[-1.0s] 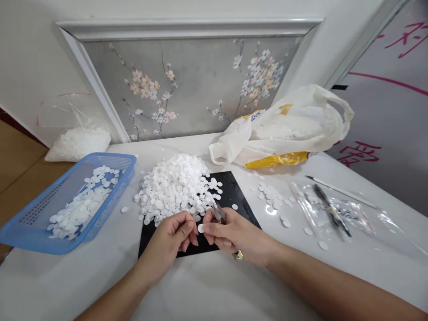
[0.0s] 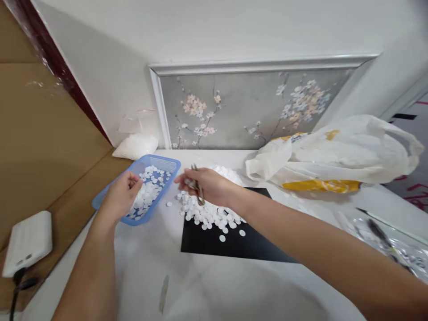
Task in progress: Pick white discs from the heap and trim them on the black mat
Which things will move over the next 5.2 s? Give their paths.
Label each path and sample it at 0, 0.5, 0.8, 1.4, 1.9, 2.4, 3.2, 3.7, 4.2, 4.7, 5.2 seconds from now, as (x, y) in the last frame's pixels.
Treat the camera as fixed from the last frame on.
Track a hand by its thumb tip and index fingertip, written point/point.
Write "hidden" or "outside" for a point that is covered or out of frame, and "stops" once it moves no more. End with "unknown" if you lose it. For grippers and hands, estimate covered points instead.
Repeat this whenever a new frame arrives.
metal thread snips: (197, 185) (184, 162) (251, 189) (253, 228) (249, 231) (250, 231) (252, 229) (250, 234) (256, 226) (265, 221) (273, 217)
small white disc: (242, 233) (242, 233) (242, 233) (242, 233) (242, 233) (242, 233) (242, 233) (242, 233) (242, 233) (242, 233) (260, 228)
small white disc: hidden hidden hidden (239, 226) (242, 229) (242, 230) (241, 231) (242, 234) (243, 234) (209, 206) hidden
left hand: (147, 181)/(143, 183) (165, 183)/(164, 182) (241, 225)/(242, 223) (245, 226)/(241, 228) (249, 230)/(247, 232) (248, 230)/(249, 235) (247, 232)/(247, 235) (249, 233)/(248, 239) (250, 234)/(249, 236) (214, 201)/(210, 206) (227, 231)/(228, 234)
right hand: (185, 171)/(180, 185) (175, 161)/(176, 170) (251, 194)/(240, 185) (258, 231)/(242, 216) (257, 234)/(240, 219) (258, 234)/(242, 221) (260, 232)/(245, 220) (258, 236)/(242, 225) (258, 233)/(242, 220) (286, 210)/(285, 215) (262, 223)/(266, 231)

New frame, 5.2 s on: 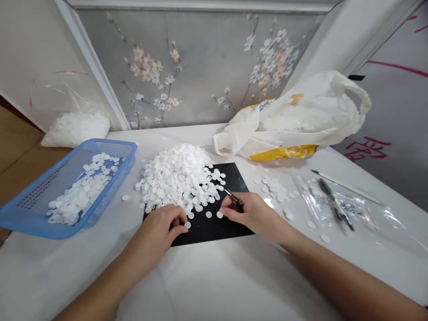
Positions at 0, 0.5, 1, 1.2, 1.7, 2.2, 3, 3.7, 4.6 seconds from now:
metal thread snips: (233, 199) (239, 195) (221, 205) (213, 211) (218, 198) (212, 204) (217, 198) (214, 205) (216, 209)
left hand: (187, 225)/(187, 228) (191, 212)/(188, 223) (183, 207)/(181, 210) (183, 211)/(183, 216) (189, 213)/(191, 221) (186, 208)/(181, 217) (180, 215)/(178, 216) (187, 208)/(180, 219) (191, 209)/(195, 216)
right hand: (223, 208)/(228, 215) (228, 198)/(224, 204) (219, 209)/(218, 211) (208, 214)/(210, 219) (208, 207)/(214, 213) (205, 209)/(202, 211) (210, 203)/(218, 211) (208, 212)/(210, 214) (202, 204)/(202, 215)

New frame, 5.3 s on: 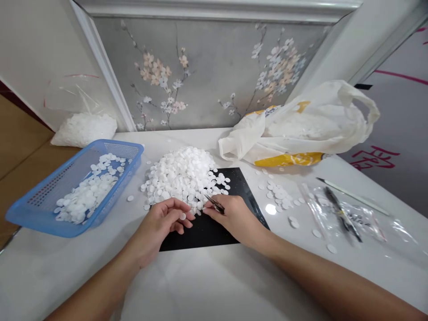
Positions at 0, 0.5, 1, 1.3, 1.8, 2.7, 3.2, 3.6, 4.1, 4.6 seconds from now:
metal thread snips: (216, 205) (220, 203) (221, 206) (222, 203) (223, 198) (210, 207) (207, 207) (212, 202) (207, 206) (212, 199)
left hand: (188, 209)/(191, 211) (203, 219)/(201, 222) (203, 213)/(203, 218) (204, 214)/(203, 215) (195, 205)/(202, 210) (186, 219)/(190, 222) (188, 218)/(185, 222) (191, 218)/(191, 219) (193, 212)/(189, 214) (195, 214)/(192, 210)
right hand: (206, 210)/(210, 215) (204, 219)/(211, 225) (200, 218)/(206, 222) (205, 212)/(208, 218) (210, 208)/(215, 213) (205, 215)/(207, 217) (200, 210)/(198, 214) (201, 213)/(206, 212) (192, 222)/(198, 217) (195, 205)/(203, 216)

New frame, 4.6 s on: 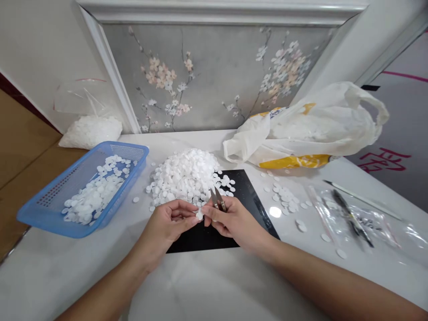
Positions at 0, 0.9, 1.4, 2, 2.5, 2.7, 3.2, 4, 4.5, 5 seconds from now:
metal thread snips: (219, 201) (209, 208) (220, 201) (211, 206) (215, 206) (216, 205) (207, 208) (213, 213) (211, 218) (210, 219)
left hand: (201, 215)/(198, 212) (177, 199)/(173, 216) (189, 216)/(195, 216) (190, 212)/(186, 219) (194, 219)/(188, 224) (196, 220)/(194, 217) (199, 211)/(198, 215) (198, 213)/(196, 218) (201, 216)/(198, 220) (202, 216)/(200, 222)
right hand: (202, 206)/(209, 218) (201, 212)/(205, 219) (207, 210)/(212, 211) (201, 216)/(204, 218) (198, 225)/(201, 224) (197, 226)/(202, 224) (209, 210)/(198, 207) (207, 215)/(208, 215) (204, 221)/(207, 224) (204, 222)/(208, 227)

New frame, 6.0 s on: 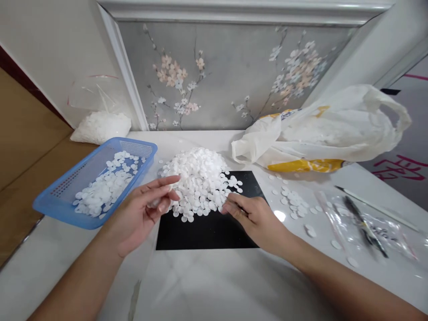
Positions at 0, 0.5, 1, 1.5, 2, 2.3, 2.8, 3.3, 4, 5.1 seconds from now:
metal thread snips: (237, 208) (213, 213) (229, 196) (225, 200) (230, 192) (237, 183) (235, 196) (240, 188) (242, 186) (243, 184)
small white disc: hidden hidden hidden (206, 215) (203, 214) (194, 209) hidden hidden hidden hidden
left hand: (171, 186)/(176, 180) (192, 212)/(194, 216) (195, 209)/(198, 217) (209, 217)/(202, 218) (204, 213)/(206, 212) (199, 201)/(200, 214) (212, 202)/(217, 204) (215, 195)/(212, 203) (224, 193)/(213, 201) (217, 196)/(209, 202)
right hand: (221, 204)/(227, 218) (213, 215)/(215, 220) (215, 204)/(222, 210) (219, 204)/(221, 206) (216, 202)/(227, 209) (227, 188)/(234, 196) (228, 199)/(229, 202) (225, 195)/(228, 200) (227, 198)/(225, 197) (229, 193)/(236, 199)

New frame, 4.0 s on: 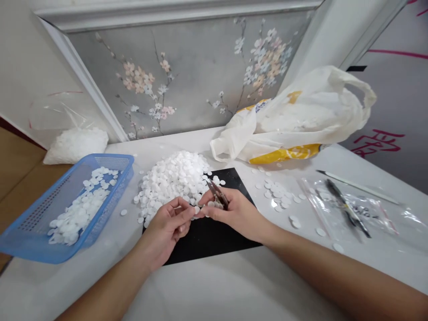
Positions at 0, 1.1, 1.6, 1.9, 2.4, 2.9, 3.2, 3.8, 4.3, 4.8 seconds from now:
metal thread snips: (217, 193) (218, 191) (215, 195) (211, 208) (207, 216) (209, 219) (202, 226) (201, 230) stops
small white disc: (197, 210) (193, 212) (196, 214) (189, 216) (183, 218) (191, 218) (188, 224) (189, 225) (189, 227) (188, 229)
left hand: (198, 205)/(189, 213) (194, 207)/(186, 216) (200, 208)/(195, 214) (191, 212)/(192, 209) (185, 216)/(187, 214) (189, 219)/(191, 217) (191, 221)/(195, 222) (193, 224)/(196, 226) (193, 225)/(196, 229) (192, 226)/(194, 232)
right hand: (203, 209)/(202, 207) (205, 203)/(213, 208) (202, 202)/(200, 206) (205, 198)/(202, 222) (197, 218)/(192, 213) (201, 206)/(193, 219) (201, 226)/(186, 214) (202, 230)/(185, 217) stops

